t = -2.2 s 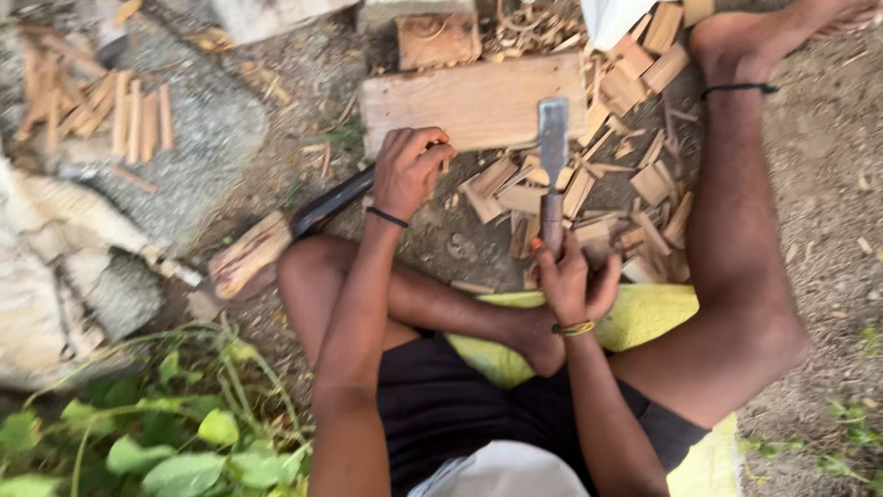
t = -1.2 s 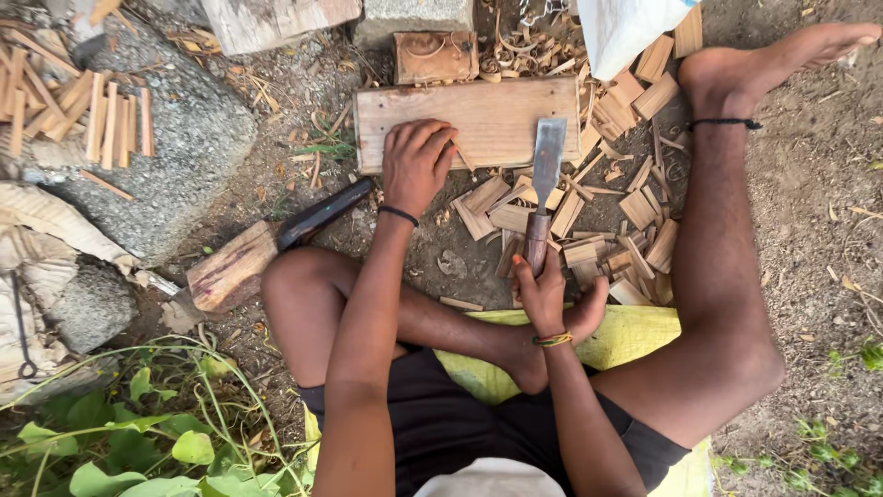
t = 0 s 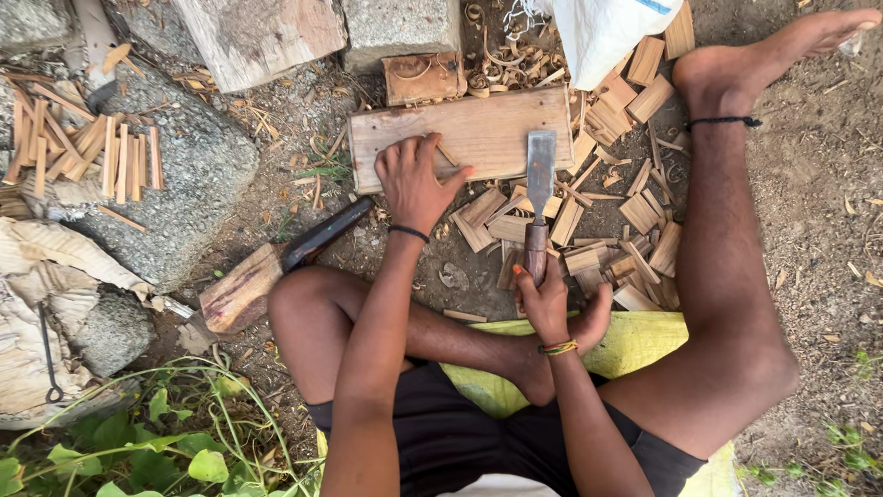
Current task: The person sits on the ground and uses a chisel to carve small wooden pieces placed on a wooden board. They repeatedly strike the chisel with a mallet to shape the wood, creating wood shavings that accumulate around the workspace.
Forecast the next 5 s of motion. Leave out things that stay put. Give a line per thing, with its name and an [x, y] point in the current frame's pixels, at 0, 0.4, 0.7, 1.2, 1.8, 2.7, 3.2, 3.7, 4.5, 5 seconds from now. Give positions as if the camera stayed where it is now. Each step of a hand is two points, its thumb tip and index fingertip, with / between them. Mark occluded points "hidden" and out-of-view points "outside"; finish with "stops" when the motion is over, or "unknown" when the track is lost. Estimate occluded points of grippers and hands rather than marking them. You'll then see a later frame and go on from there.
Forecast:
wide chisel with wooden handle: [538, 222] [538, 222] [542, 224] [550, 223] [519, 226] [519, 226] [489, 230] stops
thin wooden stick: [446, 153] [448, 134] [451, 120] stops
left hand: [468, 169]/[432, 137] [460, 164]/[453, 140] [465, 147]/[454, 121] [458, 154]/[445, 122] [454, 142]/[440, 120] [460, 147]/[440, 115] [535, 205]/[507, 207] [531, 200]/[512, 199] [531, 193]/[515, 194] [536, 192]/[516, 195]
right hand: [519, 268]/[528, 261] [519, 269]/[530, 263] [521, 270]/[530, 267] [531, 278]/[548, 256] [518, 284]/[540, 245] [519, 281]/[537, 246] [504, 279]/[511, 246] [505, 273]/[510, 241] stops

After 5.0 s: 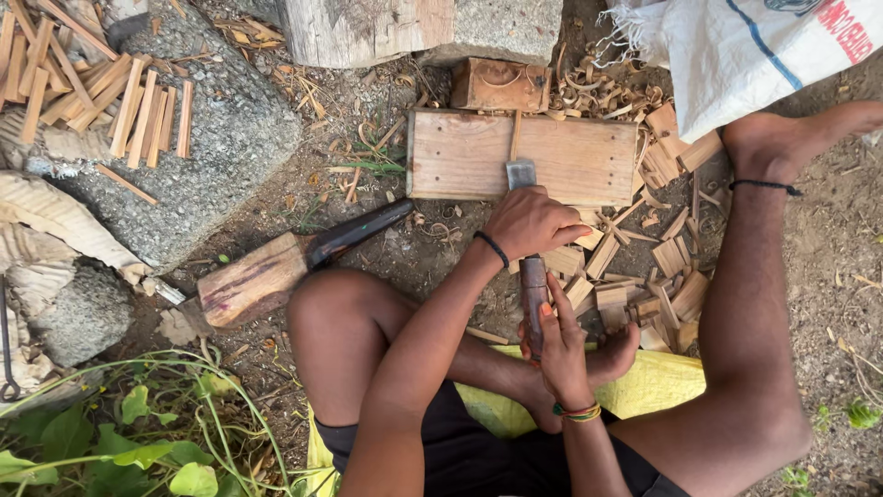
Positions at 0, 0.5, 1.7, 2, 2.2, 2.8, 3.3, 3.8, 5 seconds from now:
wide chisel with wooden handle: [531, 257] [525, 257] [514, 246] [516, 230] [516, 215] [540, 247] [529, 266] [535, 265] [518, 248]
left hand: [587, 233]/[561, 230] [582, 234]/[564, 229] [576, 224]/[555, 225] [579, 206]/[552, 213] [578, 195]/[551, 200] [600, 222]/[579, 219] [592, 237]/[561, 238] [600, 240]/[564, 241] [581, 224]/[562, 225]
right hand: [546, 305]/[548, 273] [531, 306]/[538, 276] [515, 295]/[528, 266] [513, 276]/[530, 248] [513, 261]/[528, 234] [547, 295]/[550, 264] [546, 314]/[546, 283] [551, 315]/[551, 285] [523, 296]/[529, 269]

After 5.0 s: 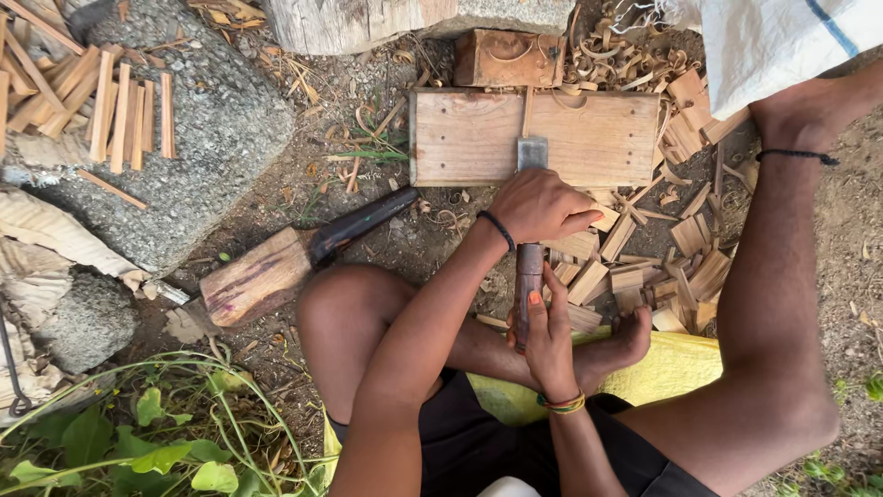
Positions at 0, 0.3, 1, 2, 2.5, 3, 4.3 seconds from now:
wide chisel with wooden handle: [530, 242] [531, 236] [526, 202] [547, 264] [540, 259] [531, 249] [564, 212]
left hand: [599, 215]/[577, 216] [601, 209]/[575, 210] [598, 174]/[569, 169] [603, 274]/[592, 241] [601, 248]/[563, 241] [595, 235]/[574, 232] [575, 199]/[561, 188]
right hand: [536, 294]/[541, 263] [534, 285]/[540, 256] [528, 252]/[533, 224] [558, 310]/[559, 283] [557, 312]/[554, 284] [538, 303]/[541, 279] [566, 266]/[550, 256]

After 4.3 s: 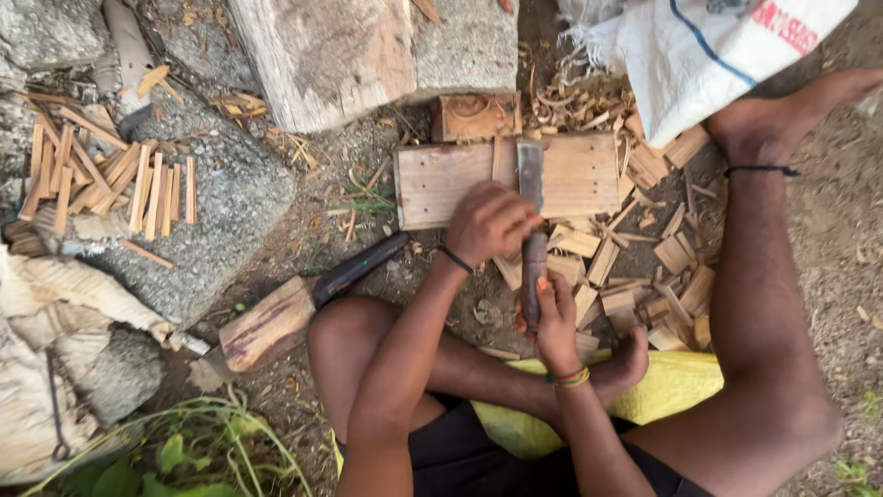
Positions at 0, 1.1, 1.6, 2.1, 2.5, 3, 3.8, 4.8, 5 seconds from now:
wide chisel with wooden handle: [533, 232] [544, 269] [542, 273] [531, 273] [522, 273] [539, 272] [560, 271] [552, 269] [540, 273]
left hand: [538, 218]/[525, 211] [486, 197]/[473, 179] [490, 195]/[469, 175] [569, 255]/[566, 214] [572, 256]/[547, 253] [513, 182]/[488, 160] [489, 171]/[472, 178] [517, 207]/[486, 154] [578, 254]/[575, 207]
right hand: [543, 279]/[529, 274] [548, 319]/[544, 306] [538, 330]/[559, 292] [530, 333]/[546, 295] [531, 330]/[541, 297] [542, 328]/[556, 294] [557, 325]/[570, 293] [553, 325]/[568, 291] [543, 327]/[555, 294]

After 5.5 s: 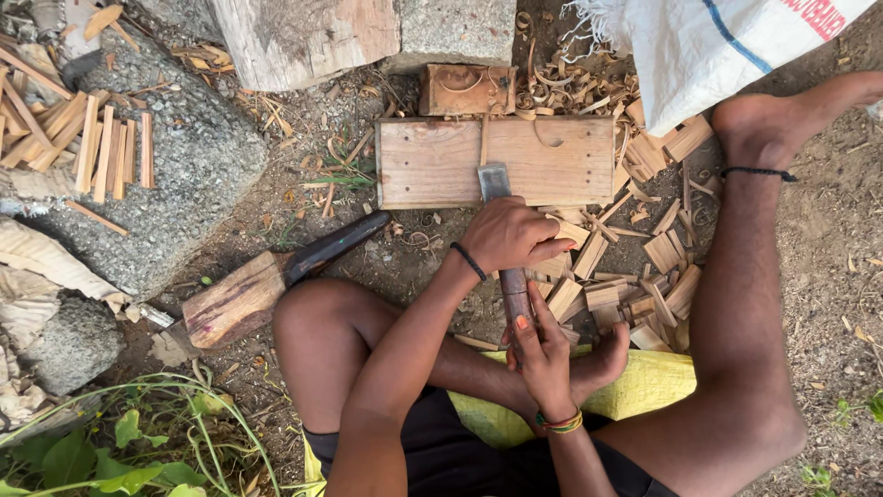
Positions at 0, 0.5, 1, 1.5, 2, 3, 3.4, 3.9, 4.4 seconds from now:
wide chisel with wooden handle: [509, 260] [508, 254] [497, 243] [492, 238] [584, 253] [497, 288] [498, 268] [494, 247] [485, 252]
left hand: [569, 245]/[541, 237] [573, 238]/[533, 235] [564, 231]/[530, 229] [559, 223]/[524, 209] [456, 219]/[445, 207] [521, 260]/[518, 206] [555, 255]/[533, 250] [555, 231]/[526, 229] [536, 218]/[522, 212]
right hand: [519, 318]/[529, 283] [516, 311]/[528, 278] [495, 296]/[515, 264] [479, 287]/[503, 250] [572, 311]/[583, 281] [506, 342]/[517, 309] [503, 315]/[514, 285] [499, 296]/[509, 269] [492, 295]/[501, 267]

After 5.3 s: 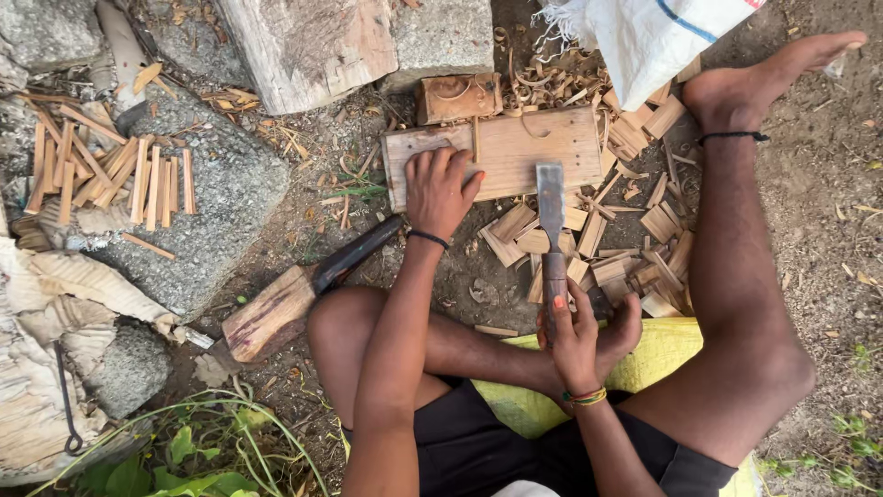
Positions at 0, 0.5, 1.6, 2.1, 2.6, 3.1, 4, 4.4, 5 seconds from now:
wide chisel with wooden handle: [553, 250] [539, 248] [525, 252] [516, 251] [516, 253] [501, 212] [531, 232] [525, 240] [527, 242]
left hand: [483, 175]/[467, 152] [482, 175]/[474, 150] [571, 229]/[571, 185] [569, 225]/[549, 222] [564, 220]/[542, 220] [555, 172]/[540, 171] [585, 215]/[565, 212] [576, 216]/[558, 213] [575, 216]/[554, 216]
right hand: [558, 299]/[561, 278] [545, 296]/[550, 276] [534, 303]/[540, 279] [528, 301]/[532, 277] [529, 300]/[531, 284] [507, 248]/[509, 237] [545, 284]/[542, 270] [546, 289]/[541, 278] [549, 289]/[541, 279]

